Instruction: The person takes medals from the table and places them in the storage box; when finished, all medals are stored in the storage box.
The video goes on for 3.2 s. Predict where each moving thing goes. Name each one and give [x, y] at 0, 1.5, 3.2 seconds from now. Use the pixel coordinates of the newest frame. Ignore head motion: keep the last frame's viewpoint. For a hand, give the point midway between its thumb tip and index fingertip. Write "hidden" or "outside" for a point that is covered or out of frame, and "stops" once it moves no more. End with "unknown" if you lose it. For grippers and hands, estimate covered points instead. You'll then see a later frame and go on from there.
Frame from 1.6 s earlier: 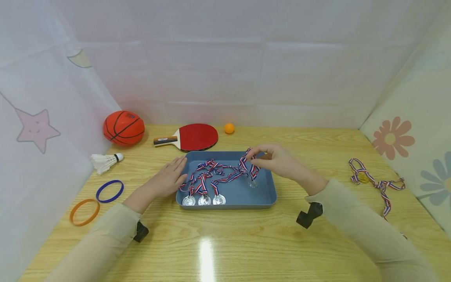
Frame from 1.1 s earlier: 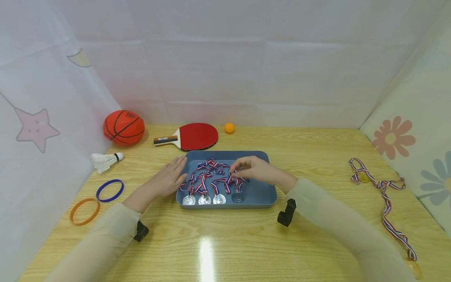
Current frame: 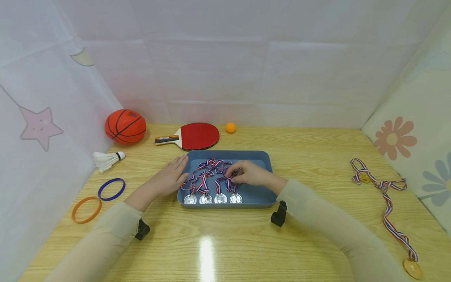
right hand: [224, 179] [356, 174] unknown

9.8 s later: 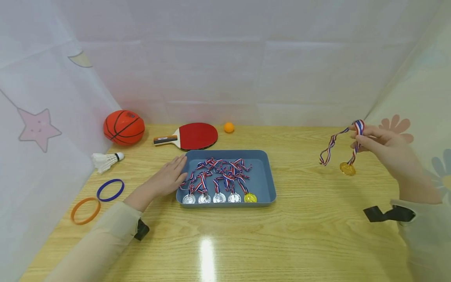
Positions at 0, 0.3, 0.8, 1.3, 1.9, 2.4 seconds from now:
bronze medal with striped ribbon: [352, 144] [322, 134] [277, 148] [262, 177] [266, 180] [262, 180]
right hand: [349, 138] [320, 133] [275, 148] [259, 171] [256, 168] [253, 172]

